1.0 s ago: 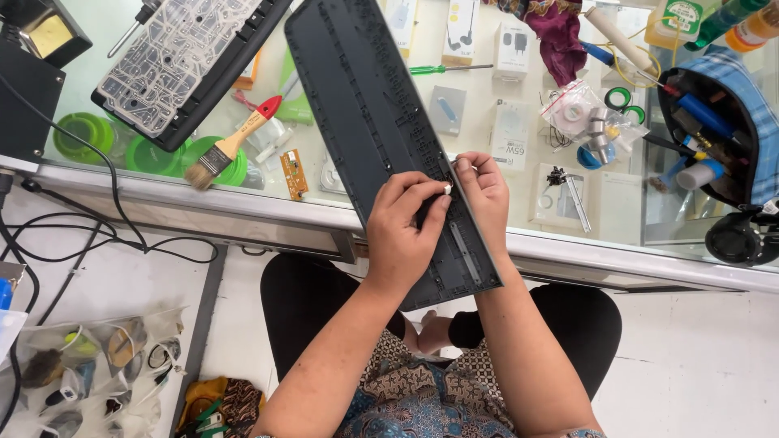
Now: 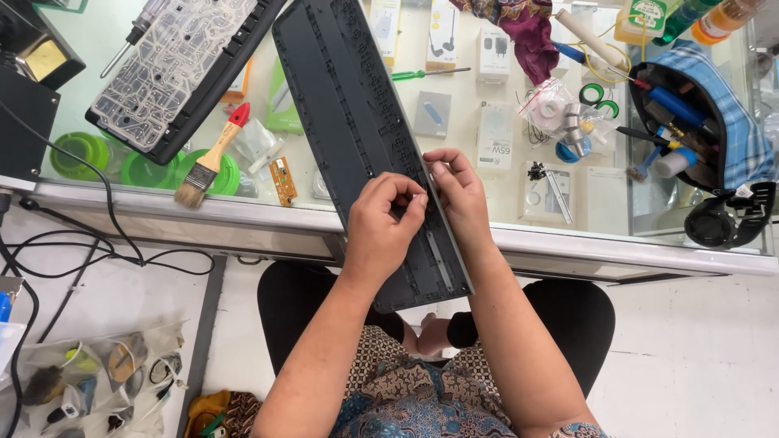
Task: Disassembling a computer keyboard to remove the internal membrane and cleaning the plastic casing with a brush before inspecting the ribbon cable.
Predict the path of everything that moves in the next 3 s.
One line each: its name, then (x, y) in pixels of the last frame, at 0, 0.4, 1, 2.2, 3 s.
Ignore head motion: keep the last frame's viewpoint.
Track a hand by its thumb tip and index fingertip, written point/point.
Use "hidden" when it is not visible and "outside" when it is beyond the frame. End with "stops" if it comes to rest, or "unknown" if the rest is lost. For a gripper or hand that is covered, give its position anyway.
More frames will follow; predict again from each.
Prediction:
dark gray keyboard casing: (368, 141) (365, 127) (383, 131) (395, 128) (398, 135)
left hand: (421, 192)/(421, 196) (433, 212)/(431, 217) (428, 219)/(433, 215) (425, 213)/(420, 196) (428, 190)/(433, 189)
right hand: (442, 166)/(432, 158) (431, 164)/(427, 155) (445, 156)/(437, 153) (452, 157)/(445, 151) (453, 157)/(450, 149)

